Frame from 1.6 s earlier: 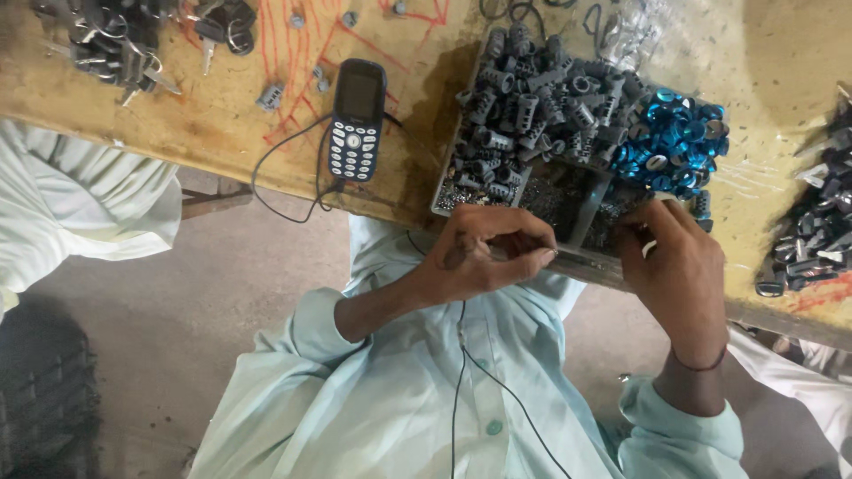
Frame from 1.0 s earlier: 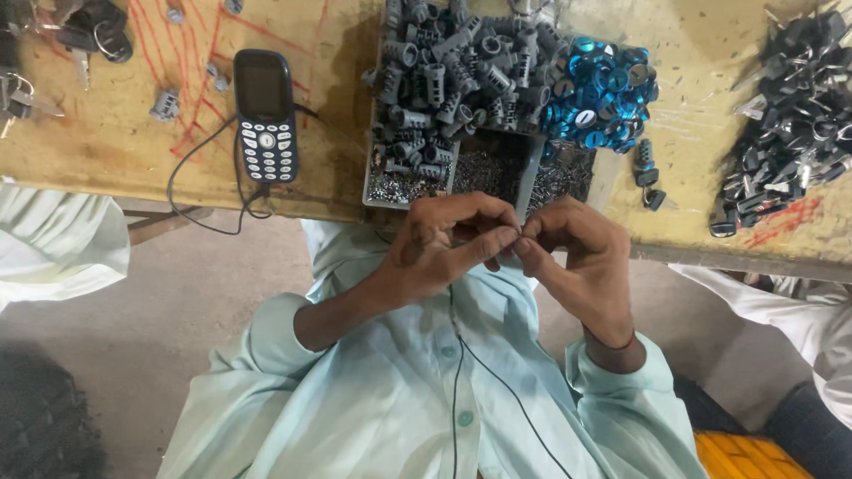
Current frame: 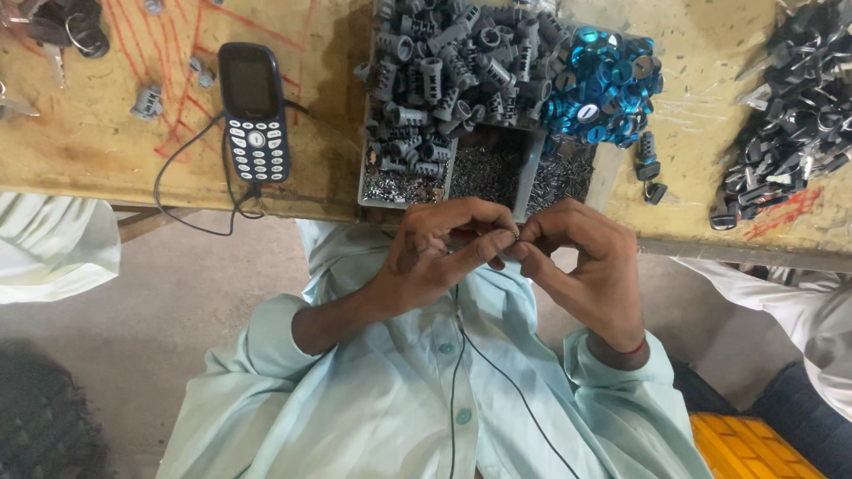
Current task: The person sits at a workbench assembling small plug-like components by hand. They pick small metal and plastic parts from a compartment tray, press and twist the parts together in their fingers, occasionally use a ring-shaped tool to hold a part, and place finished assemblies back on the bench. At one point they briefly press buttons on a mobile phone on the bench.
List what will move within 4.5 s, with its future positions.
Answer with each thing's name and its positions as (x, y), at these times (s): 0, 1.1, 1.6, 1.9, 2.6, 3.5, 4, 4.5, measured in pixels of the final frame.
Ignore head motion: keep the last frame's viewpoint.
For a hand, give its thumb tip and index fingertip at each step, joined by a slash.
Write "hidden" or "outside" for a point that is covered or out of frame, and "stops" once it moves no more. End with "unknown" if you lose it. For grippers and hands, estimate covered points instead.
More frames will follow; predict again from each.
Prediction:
grey lock cylinder plug: (516, 237) hidden hidden hidden hidden (469, 249) (492, 216) (467, 174)
left hand: (504, 241)/(509, 230) (261, 184)/(275, 143) (266, 187)/(274, 142) (265, 189)/(273, 141) (260, 187)/(269, 141) (450, 267)/(454, 246) (467, 278)/(469, 275) (464, 255)/(466, 249)
right hand: (515, 249)/(527, 239) (531, 207)/(532, 197) (525, 198)/(523, 187) (518, 198)/(514, 182) (506, 202)/(506, 183) (481, 262)/(487, 243) (494, 219)/(495, 194) (465, 189)/(472, 164)

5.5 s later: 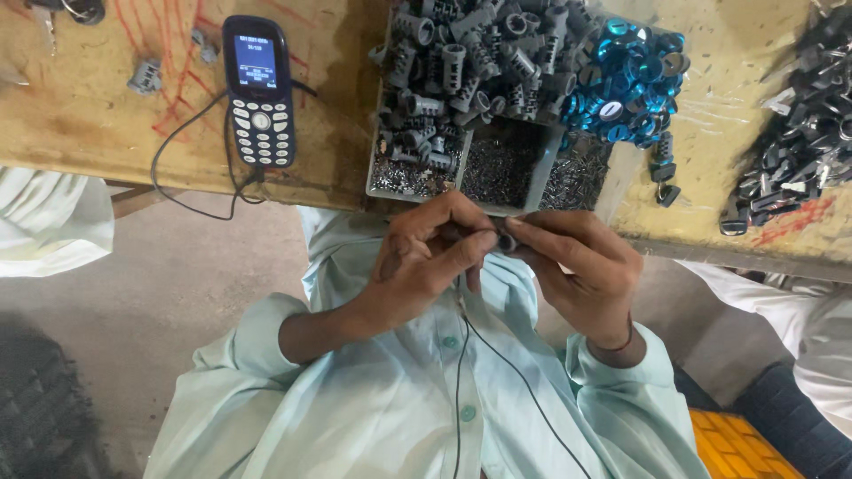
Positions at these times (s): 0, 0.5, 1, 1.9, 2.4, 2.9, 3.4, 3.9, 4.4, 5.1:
left hand: (490, 242)/(485, 240) (499, 278)/(489, 232) (307, 206)/(299, 196) (333, 237)/(339, 221) (507, 211)/(517, 210) (574, 184)/(551, 174) (568, 191)/(547, 182) (574, 191)/(543, 177) (577, 183)/(554, 171) (564, 176)/(552, 167)
right hand: (515, 243)/(515, 222) (506, 239)/(515, 228) (527, 235)/(533, 208) (560, 223)/(559, 215) (606, 174)/(613, 152) (644, 178)/(654, 166) (644, 170)/(653, 166) (629, 159)/(637, 158) (649, 157)/(639, 161) (636, 134)/(649, 142)

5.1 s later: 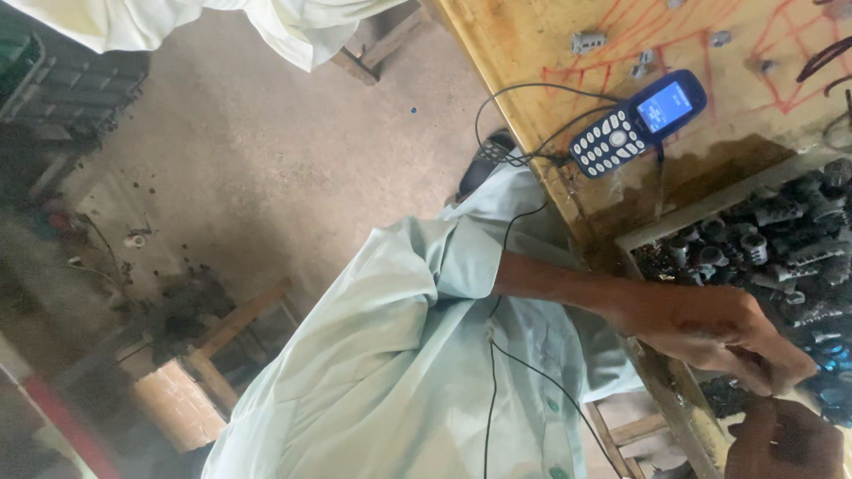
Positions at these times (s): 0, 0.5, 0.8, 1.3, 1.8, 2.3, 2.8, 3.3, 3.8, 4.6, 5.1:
grey lock cylinder plug: hidden hidden hidden hidden hidden hidden hidden (710, 365) (691, 363) (656, 391) (642, 402)
left hand: (761, 399)/(755, 383) (727, 403)/(790, 428) (729, 385)/(780, 392) (579, 325)/(638, 344) (534, 225)/(599, 231) (543, 222)/(590, 236) (537, 221)/(585, 232) (670, 356)/(711, 369) (648, 359)/(684, 362) (606, 392)/(650, 403) (591, 389)/(647, 413)
right hand: (762, 405)/(763, 419) (766, 406)/(767, 416) (754, 389)/(758, 397) (727, 405)/(733, 419) (717, 395)/(725, 402) (717, 388)/(725, 398) (716, 387)/(723, 395) (723, 396)/(729, 404) (727, 392)/(741, 391) (681, 331)/(716, 329) (723, 404)/(738, 401)

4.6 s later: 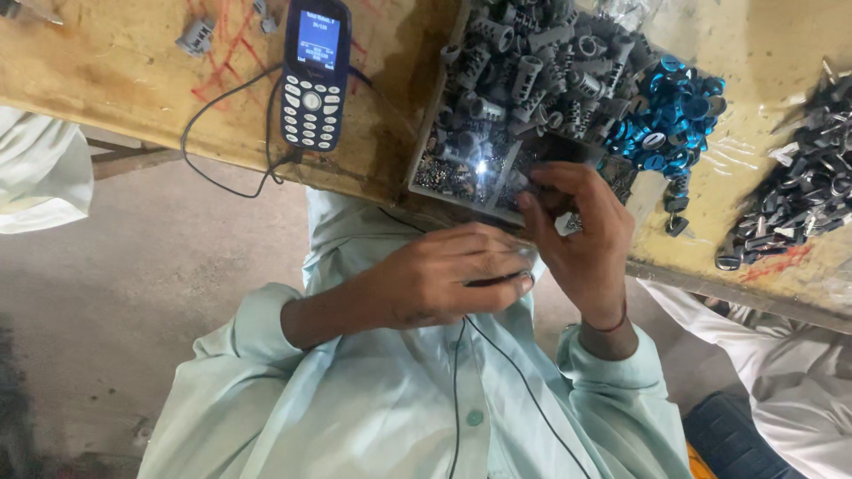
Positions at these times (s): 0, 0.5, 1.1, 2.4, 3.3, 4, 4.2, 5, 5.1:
grey lock cylinder plug: (522, 270) (525, 282) (526, 270) (538, 288) (547, 273) (581, 321) hidden hidden hidden
black keys on ring with lock cylinder: (676, 204) (676, 204) (676, 204) (676, 204) (587, 262) (611, 316) hidden hidden hidden
left hand: (490, 303)/(522, 287) (485, 303)/(530, 293) (496, 290)/(531, 275) (535, 298)/(565, 271) (536, 277)/(558, 257) (516, 307)/(516, 293) (457, 220)/(460, 205) (407, 203)/(432, 179) (403, 206)/(430, 181)
right hand: (517, 193)/(535, 172) (603, 212)/(609, 203) (586, 201)/(595, 196) (543, 292)/(547, 249) (572, 281)/(627, 293) (566, 356)/(570, 270) (598, 227)/(619, 216) (538, 212)/(541, 198) (531, 203)/(543, 196)

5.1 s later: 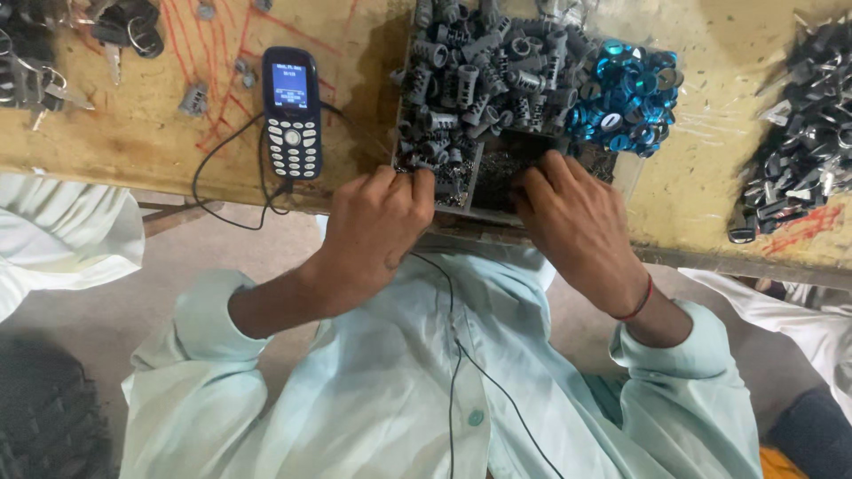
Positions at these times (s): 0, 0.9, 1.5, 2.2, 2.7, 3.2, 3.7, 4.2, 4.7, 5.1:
grey lock cylinder plug: hidden hidden hidden hidden hidden (536, 238) (536, 239) (509, 263) (492, 233) (508, 238)
left hand: (392, 219)/(413, 192) (494, 214)/(500, 204) (511, 238)/(517, 221) (509, 236)/(513, 227) (520, 231)/(524, 222) (517, 235)/(528, 229) (519, 240)/(525, 230) (495, 271)/(501, 266) (469, 263)/(474, 257) (489, 248)/(480, 246)
right hand: (518, 199)/(528, 191) (539, 224)/(526, 221) (538, 229)/(545, 219) (584, 212)/(594, 202) (564, 226)/(574, 219) (547, 240)/(548, 231) (545, 242)/(546, 237) (528, 257)/(536, 225) (491, 239)/(493, 218) (521, 231)/(509, 215)

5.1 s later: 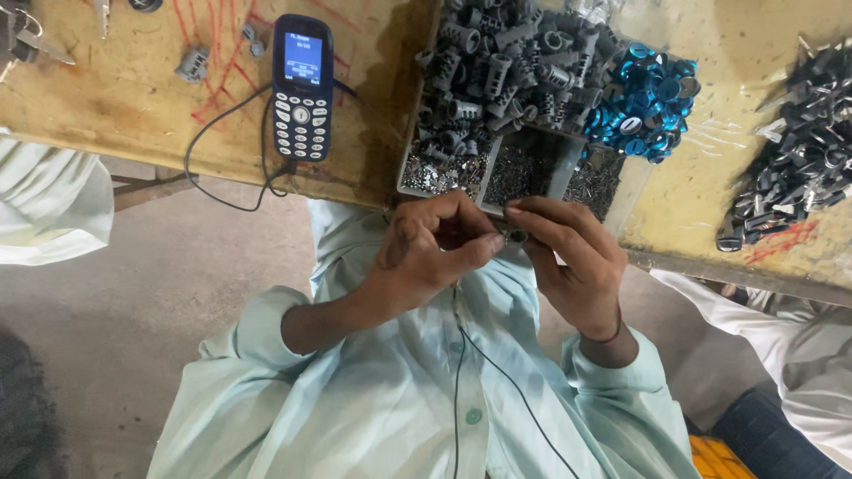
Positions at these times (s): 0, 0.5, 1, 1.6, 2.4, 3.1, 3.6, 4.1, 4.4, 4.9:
grey lock cylinder plug: (515, 236) (518, 233) (505, 234) (523, 255) (538, 256) (519, 236) (534, 247) (546, 252) (544, 243) (560, 273)
pair of black-headed keys on ring: hidden hidden hidden hidden hidden (724, 215) (724, 215) (652, 273) (577, 254) (586, 277)
left hand: (496, 244)/(485, 242) (505, 244)/(497, 241) (502, 243)/(490, 240) (506, 267)/(520, 251) (528, 283)/(547, 257) (508, 247)/(533, 225) (526, 259)/(547, 236) (532, 253)/(559, 232) (517, 263)/(546, 238) (544, 287)/(562, 274)
right hand: (528, 229)/(520, 213) (529, 227)/(524, 210) (532, 250)/(520, 226) (590, 186)/(596, 174) (532, 269)/(543, 241) (736, 226)/(756, 210) (655, 216)/(677, 204) (624, 250)/(621, 243) (570, 258)/(580, 238) (600, 255)/(593, 229)

